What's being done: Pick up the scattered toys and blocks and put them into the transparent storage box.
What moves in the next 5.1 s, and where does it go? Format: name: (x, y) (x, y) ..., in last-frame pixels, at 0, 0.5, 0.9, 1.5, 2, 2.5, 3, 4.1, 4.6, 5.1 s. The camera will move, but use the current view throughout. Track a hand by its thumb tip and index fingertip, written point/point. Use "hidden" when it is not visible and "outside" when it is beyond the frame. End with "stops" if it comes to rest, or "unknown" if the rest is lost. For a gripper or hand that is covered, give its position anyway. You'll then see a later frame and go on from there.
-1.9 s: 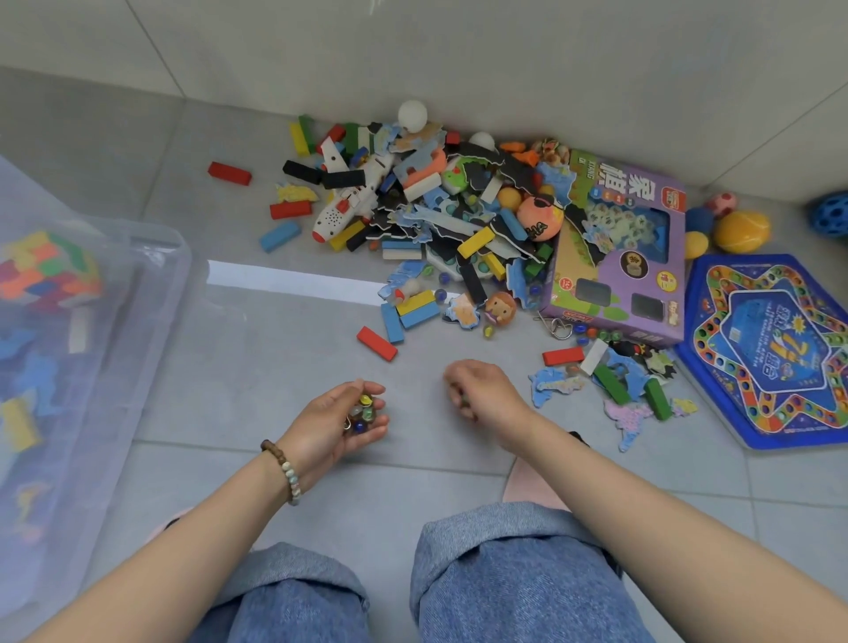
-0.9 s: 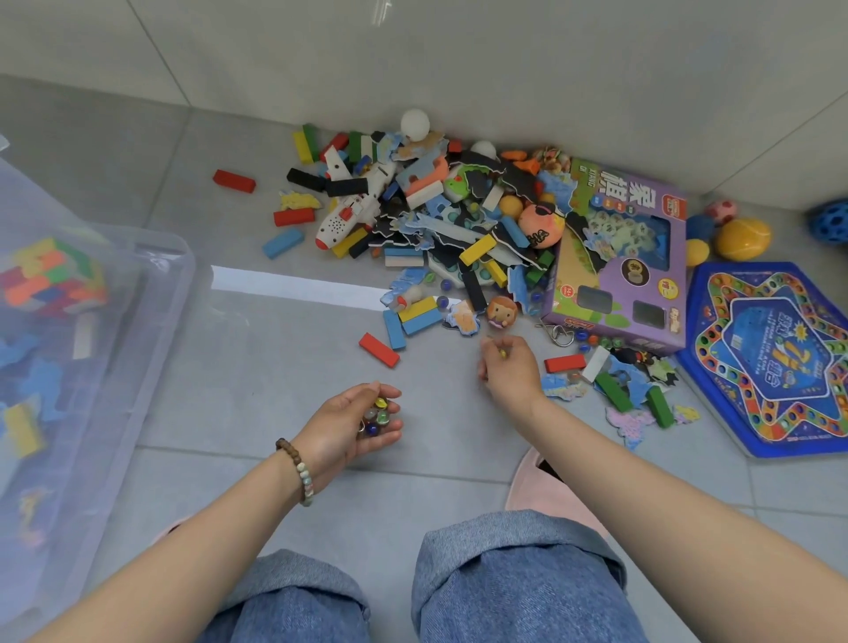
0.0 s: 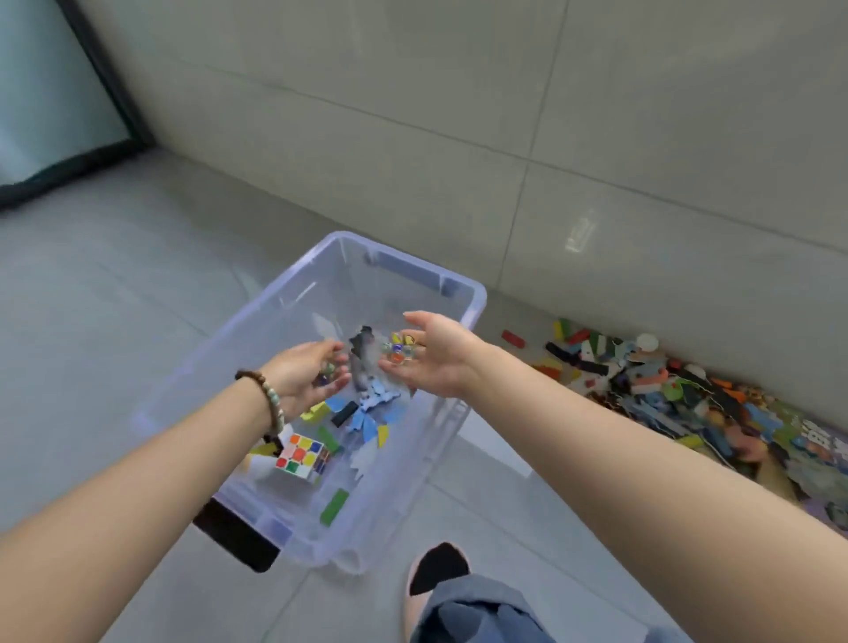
red wooden block: (590, 485) (590, 485) (590, 485) (594, 487) (585, 480) (587, 469) (590, 465) hidden hidden hidden
blue wooden block: (603, 474) (603, 474) (603, 474) (603, 474) (597, 477) (588, 453) (563, 456) hidden hidden hidden
yellow wooden block: (624, 466) (624, 466) (624, 466) (624, 466) (619, 476) (624, 474) (581, 462) (576, 481) (536, 476) (547, 449)
blue wooden block: (627, 477) (627, 477) (627, 477) (627, 477) (622, 488) (621, 483) (571, 477) (568, 482) (528, 477) (538, 451)
small white ball: (633, 454) (633, 454) (633, 454) (633, 454) (633, 454) (633, 454) hidden (588, 471) (548, 463) (562, 438)
green glass marble: hidden hidden hidden hidden hidden hidden hidden (606, 487) (584, 487) hidden
dark blue marble: (678, 460) (678, 460) (678, 460) (678, 460) (678, 460) (678, 460) (678, 460) (678, 460) (621, 468) hidden
left hand: (337, 340)/(349, 346) (359, 359)/(352, 345) (542, 357)/(537, 348) (613, 497)/(588, 456) (607, 496)/(599, 457) (597, 457)/(583, 451) (591, 449)/(594, 449) (581, 449)/(590, 456) (537, 446)/(548, 451) (558, 415)/(564, 424)
right hand: (397, 319)/(385, 334) (449, 341)/(443, 339) (608, 409)/(600, 400) (641, 488)/(641, 452) (624, 490)/(628, 455) (624, 488)/(635, 467) (625, 457)/(629, 441) (619, 476)/(623, 453) (576, 494)/(574, 473) (610, 455)/(604, 449)

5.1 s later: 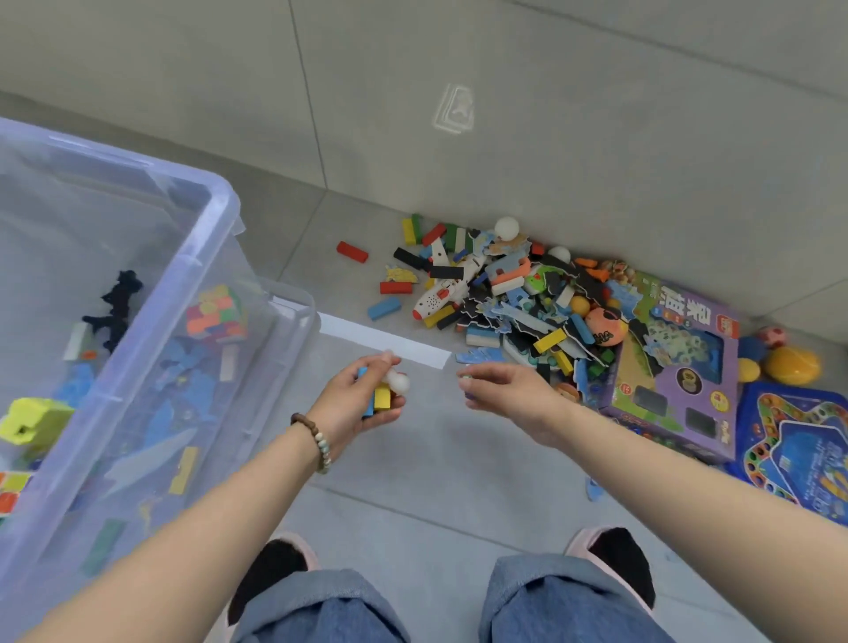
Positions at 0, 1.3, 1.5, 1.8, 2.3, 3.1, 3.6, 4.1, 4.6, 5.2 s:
red wooden block: (621, 453) (621, 453) (621, 453) (621, 453) (621, 453) (611, 462) (607, 460) (609, 393) outside hidden
beige and blue puzzle piece: (611, 475) (611, 475) (611, 475) (611, 475) (611, 475) (618, 477) (620, 470) (616, 398) outside hidden
green wooden block: (662, 487) (662, 487) (662, 487) (662, 487) (662, 487) (656, 485) (677, 468) (666, 428) (34, 289) hidden
wavy blue puzzle piece: (682, 480) (682, 480) (682, 480) (682, 480) (676, 478) (665, 483) (689, 470) (684, 427) (90, 279) hidden
left hand: (388, 353)/(400, 361) (357, 260)/(349, 250) (545, 355)/(503, 331) (592, 443)/(565, 410) (641, 453)/(623, 431) (626, 481)/(612, 445) (620, 473)/(611, 452) (625, 414)/(604, 403) outside/(3, 307) (245, 313)/(245, 270)
right hand: (460, 385)/(455, 378) (533, 357)/(532, 329) (661, 428)/(658, 403) (672, 492)/(682, 462) (663, 484)/(679, 469) (649, 490)/(668, 474) (667, 473)/(677, 467) (655, 433)/(643, 415) (39, 305)/(37, 297) (397, 415)/(408, 349)

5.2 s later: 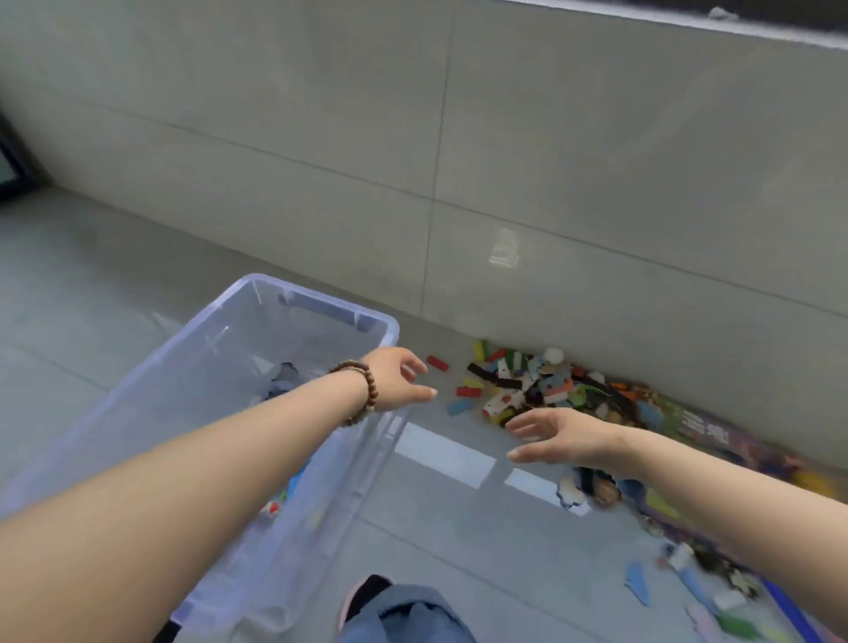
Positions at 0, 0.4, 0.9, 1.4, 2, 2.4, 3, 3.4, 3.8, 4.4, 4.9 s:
green wooden block: (737, 626) (737, 626) (737, 626) (732, 636) (667, 558) (634, 538) hidden hidden hidden hidden hidden
white wooden block: (680, 557) (680, 557) (680, 557) (680, 557) (680, 557) (682, 563) (656, 569) (661, 576) (664, 586) (649, 556) (624, 524)
white wooden block: hidden hidden (733, 601) (733, 601) (733, 601) (734, 601) (736, 601) (734, 611) (682, 572) (662, 565) (634, 532)
black and red toy figure: (745, 562) (745, 562) (745, 562) (745, 562) (745, 562) (745, 562) (745, 562) (745, 562) (743, 569) (697, 544) (643, 539)
handful of colored marbles: hidden hidden hidden hidden hidden hidden (688, 545) (688, 545) (688, 545) (675, 551) (665, 557)
left hand: (438, 391)/(426, 371) (603, 504)/(589, 479) (655, 605)/(646, 558) (649, 592)/(643, 562) (666, 534)/(681, 554) (639, 537)/(642, 536) (676, 557)/(681, 561) (682, 561)/(688, 570) (686, 556)/(692, 567) (663, 516)/(686, 543) (630, 498)/(647, 524)
right hand: (506, 456)/(504, 425) (705, 583)/(707, 540) (705, 631)/(730, 590) (701, 638)/(715, 617) (691, 564)/(702, 535) (671, 568)/(682, 541) (723, 606)/(739, 590) (716, 612)/(728, 595) (712, 573)/(725, 559) (681, 556)/(695, 542) (647, 542)/(671, 526)

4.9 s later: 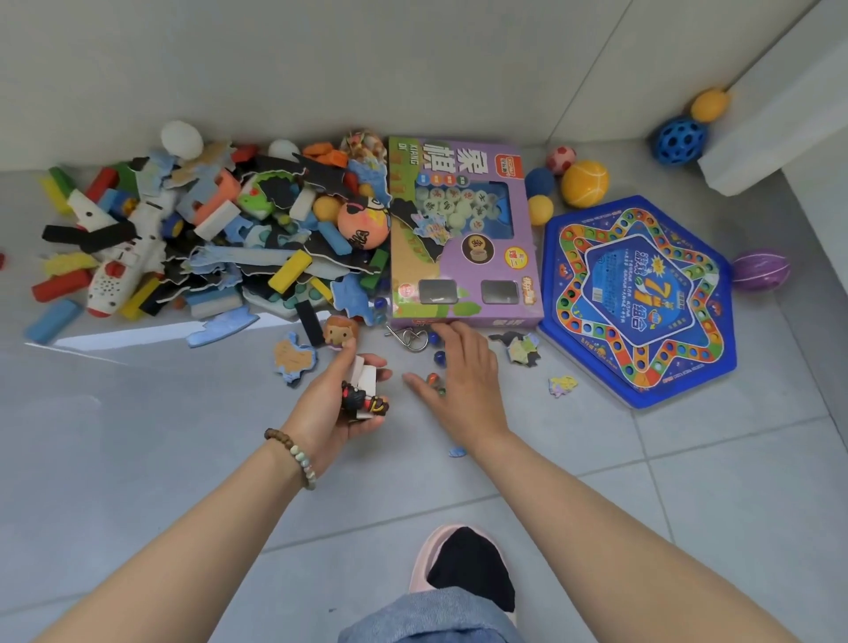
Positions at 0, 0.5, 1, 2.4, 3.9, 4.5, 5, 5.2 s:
white wooden block: (356, 375) (330, 367) outside hidden hidden hidden hidden hidden
white wooden block: (367, 382) (342, 372) outside hidden hidden hidden hidden hidden
black and red toy figure: (362, 402) (335, 394) hidden hidden hidden hidden hidden hidden
handful of colored marbles: (436, 369) (360, 365) (118, 355) hidden hidden hidden hidden hidden
pink mermaid puzzle piece: (480, 432) (480, 432) (480, 432) (480, 432) (478, 387) (446, 375) (438, 358) (431, 358)
small yellow puzzle piece: (563, 386) (563, 386) (563, 386) (563, 386) (506, 379) (455, 376) (466, 366) (461, 368)
long blue puzzle piece: (488, 397) (488, 397) (488, 397) (488, 397) hidden (498, 393) (467, 375) (461, 377)
left hand: (354, 334)/(384, 358) (328, 332)/(357, 353) outside outside/(3, 269) (473, 359)/(494, 358) (440, 350)/(461, 358) (457, 353)/(467, 350) (452, 357)/(461, 351)
right hand: (407, 368)/(436, 325) (423, 356)/(434, 346) (21, 293)/outside (326, 360)/(364, 279) (488, 388)/(508, 367) (503, 404)/(508, 402) (522, 347)/(529, 328) (515, 347)/(523, 332)

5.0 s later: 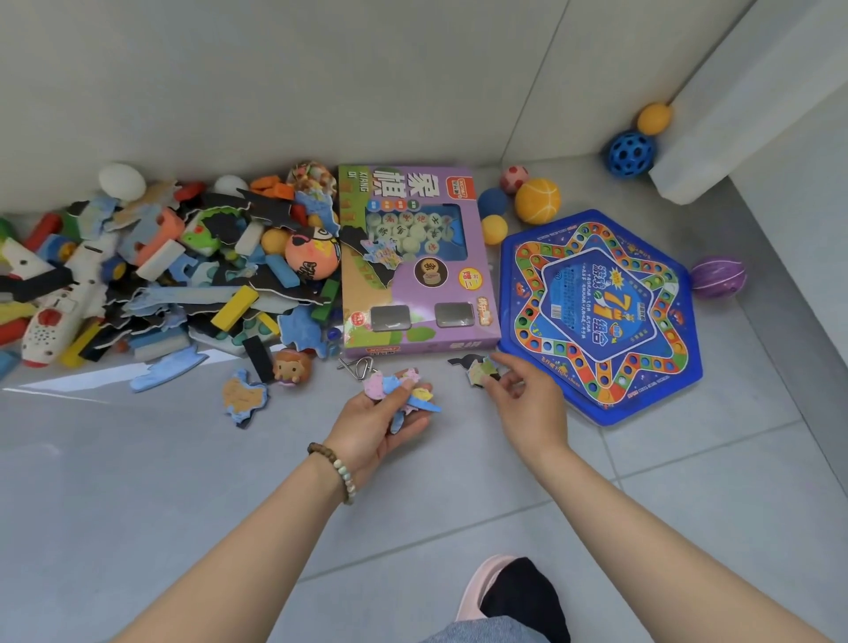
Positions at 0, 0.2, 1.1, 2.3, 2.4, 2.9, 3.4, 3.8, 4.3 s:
pink mermaid puzzle piece: (387, 388) (380, 389) (236, 341) (144, 419) (148, 420) (133, 414) (122, 422) (163, 445) hidden
long blue puzzle piece: (419, 404) (413, 406) (187, 357) (81, 440) (87, 440) (72, 438) (57, 448) (91, 467) hidden
black and green puzzle piece: (478, 369) (474, 374) (251, 377) (177, 449) (182, 448) (169, 441) (159, 449) (188, 478) outside
metal wire puzzle: (359, 366) (359, 366) (359, 366) (221, 469) (224, 469) (212, 466) (201, 475) (230, 493) outside
brown-haired doll head: (292, 367) (292, 367) hidden (291, 363) (293, 363) (294, 358) (328, 355) (185, 380) outside
black wooden block: (258, 359) (258, 359) (258, 359) (258, 359) (258, 359) (262, 351) (302, 342) (285, 356) hidden
blue puzzle piece with black back: (301, 330) (301, 330) (301, 330) (301, 330) (301, 330) (297, 322) (308, 330) (301, 356) hidden
left hand: (412, 381)/(423, 377) (407, 385)/(417, 378) (226, 303)/(282, 338) (170, 405)/(193, 404) (173, 405)/(199, 405) (158, 400)/(185, 401) (149, 413)/(171, 409) (186, 435)/(205, 434) unknown
right hand: (481, 370)/(487, 349) (474, 370)/(483, 354) (373, 367)/(389, 362) (270, 381)/(290, 348) (265, 378)/(294, 344) (245, 361)/(311, 308) (286, 349)/(303, 352) (274, 378)/(278, 383) unknown

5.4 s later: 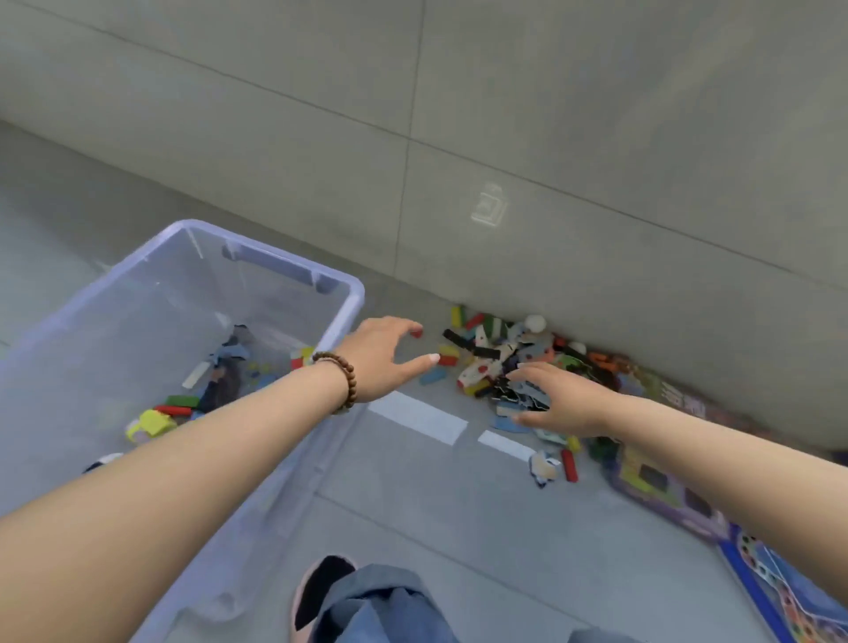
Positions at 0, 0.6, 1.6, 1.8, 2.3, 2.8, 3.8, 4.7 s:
orange and blue puzzle piece: (543, 468) (544, 468) (527, 480) (533, 490) (544, 487) (524, 464) (521, 448) (497, 481)
red wooden block: (570, 464) (571, 466) (522, 465) (526, 482) (538, 488) (516, 467) (517, 457) (489, 493)
clear glass marbles: hidden hidden (589, 479) (603, 493) (562, 469) (523, 446) hidden (500, 462)
yellow wooden block: (579, 437) (579, 437) (579, 437) (579, 437) (579, 437) (574, 434) (512, 447) (489, 480)
left hand: (437, 352)/(421, 321) (551, 478)/(532, 444) (544, 466)/(544, 464) (546, 486)/(549, 475) (539, 465)/(559, 477) (516, 440)/(538, 448) (523, 420)/(536, 430) (501, 448)/(510, 463)
right hand: (508, 413)/(502, 367) (570, 479)/(582, 461) (575, 461)/(590, 467) (587, 495)/(601, 479) (559, 485)/(561, 471) (566, 433)/(575, 439) (556, 406)/(574, 409) (532, 581)/(519, 540)

